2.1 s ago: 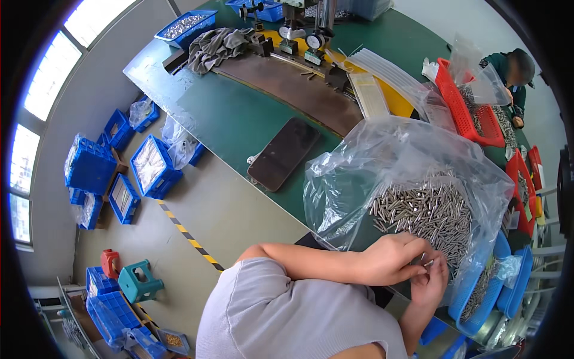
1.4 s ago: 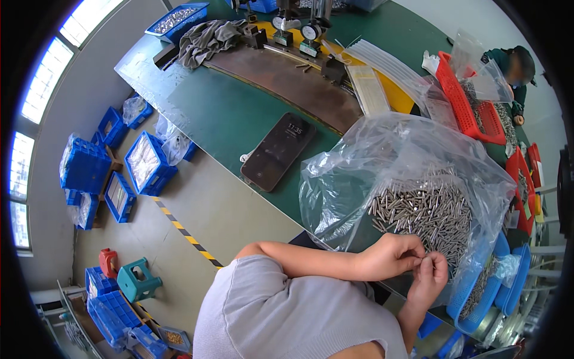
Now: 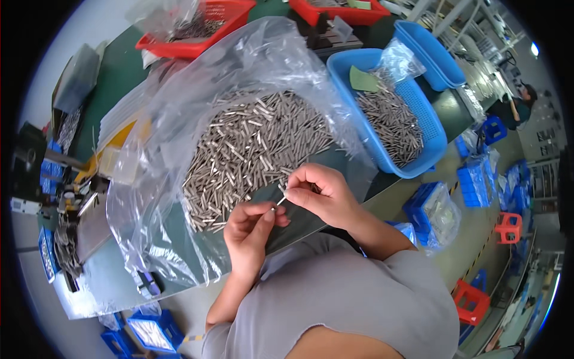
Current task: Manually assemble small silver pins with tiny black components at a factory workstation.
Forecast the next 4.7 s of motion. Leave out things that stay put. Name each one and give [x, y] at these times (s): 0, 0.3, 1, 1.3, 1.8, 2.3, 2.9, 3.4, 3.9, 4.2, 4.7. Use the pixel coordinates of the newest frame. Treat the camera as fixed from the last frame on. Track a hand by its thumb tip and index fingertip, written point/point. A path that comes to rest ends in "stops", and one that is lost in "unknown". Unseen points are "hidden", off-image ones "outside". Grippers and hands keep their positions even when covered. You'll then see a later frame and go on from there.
right hand: [293, 193]/[297, 189] [399, 110]/[400, 103] [289, 191]/[290, 184] [292, 191]/[291, 186] [283, 194]/[282, 190] [284, 200]/[283, 195] [287, 197]/[287, 195] [294, 182]/[295, 172] [287, 194]/[283, 192] [284, 197]/[280, 194] [279, 204]/[270, 200]

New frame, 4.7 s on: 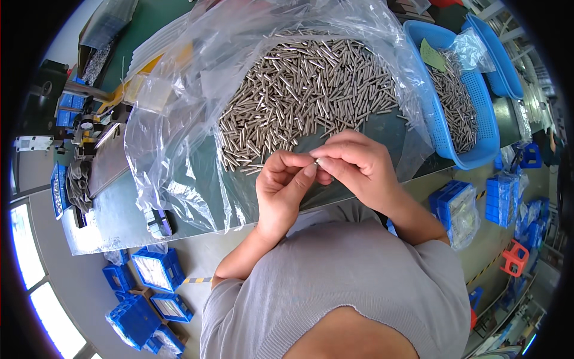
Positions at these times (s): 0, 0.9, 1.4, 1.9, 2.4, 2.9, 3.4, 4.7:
small silver pin: hidden hidden [329, 156] [322, 164] [367, 132] hidden hidden hidden
right hand: [328, 160]/[318, 153] [342, 133]/[343, 125] [342, 148]/[347, 146] [326, 162]/[333, 159] [370, 122]/[364, 127] [335, 132]/[338, 126] [337, 149]/[341, 148] [466, 111]/[471, 103]

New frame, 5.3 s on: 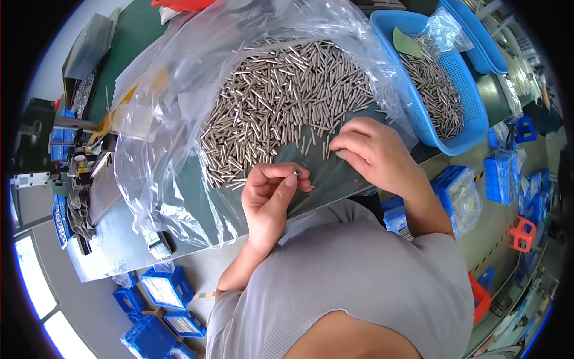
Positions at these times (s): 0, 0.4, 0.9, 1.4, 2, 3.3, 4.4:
small silver pin: hidden [319, 159] [312, 171] [306, 177] [357, 135] hidden hidden
right hand: [345, 155]/[342, 145] [334, 157]/[334, 151] [330, 167]/[333, 160] [317, 175]/[318, 168] [362, 129]/[352, 128] [332, 153]/[336, 152] [320, 167]/[326, 162]

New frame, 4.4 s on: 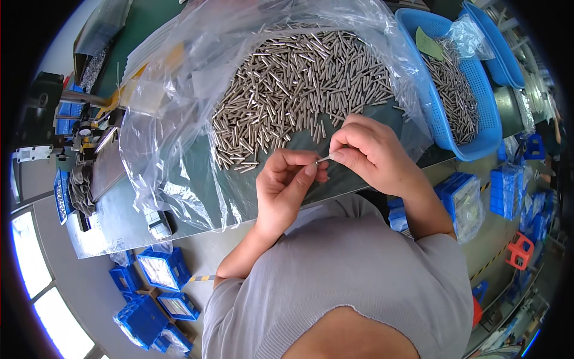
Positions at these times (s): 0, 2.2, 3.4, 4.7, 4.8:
right hand: [336, 155]/[342, 150] [341, 148]/[343, 147] [454, 97]/[453, 92] [345, 139]/[340, 132] [347, 140]/[342, 133]

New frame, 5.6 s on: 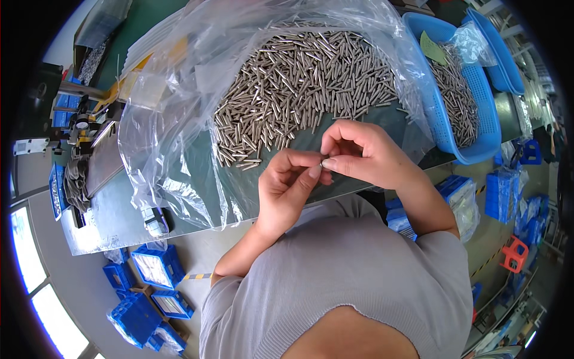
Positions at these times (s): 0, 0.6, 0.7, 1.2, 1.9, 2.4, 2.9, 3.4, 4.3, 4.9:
small silver pin: [324, 162] [374, 130] hidden hidden hidden hidden hidden hidden hidden hidden
small silver pin: hidden [342, 128] [342, 128] [335, 154] hidden hidden hidden hidden hidden hidden
small silver pin: hidden hidden hidden hidden hidden hidden [336, 135] [323, 160] hidden hidden
small silver pin: hidden hidden hidden hidden hidden hidden hidden hidden [333, 131] [327, 150]
right hand: [333, 162]/[332, 156] [377, 121]/[367, 120] [373, 123]/[367, 122] [347, 146]/[352, 142] [325, 163]/[332, 157] [390, 114]/[380, 114] [350, 136]/[354, 132] [331, 158]/[335, 154] [350, 139]/[347, 131] [335, 141]/[334, 141]

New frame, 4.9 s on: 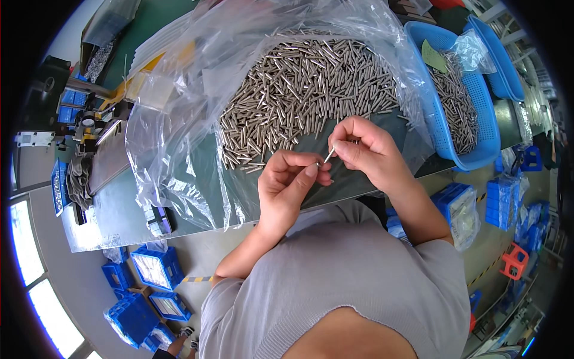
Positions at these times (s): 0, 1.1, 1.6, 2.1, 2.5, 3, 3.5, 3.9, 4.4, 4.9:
small silver pin: hidden hidden [333, 142] [323, 163] [322, 159] [322, 160] hidden hidden hidden hidden
small silver pin: hidden hidden [314, 134] [314, 134] [314, 134] [314, 134] [314, 134] [326, 156] [324, 162] [327, 164]
right hand: [337, 146]/[336, 146] [338, 131]/[330, 121] [345, 145]/[348, 139] [329, 162]/[334, 158] [324, 157]/[326, 155] [331, 153]/[332, 151] [331, 135]/[332, 128] [339, 148]/[341, 145] [334, 158]/[338, 154] [343, 159]/[348, 156]

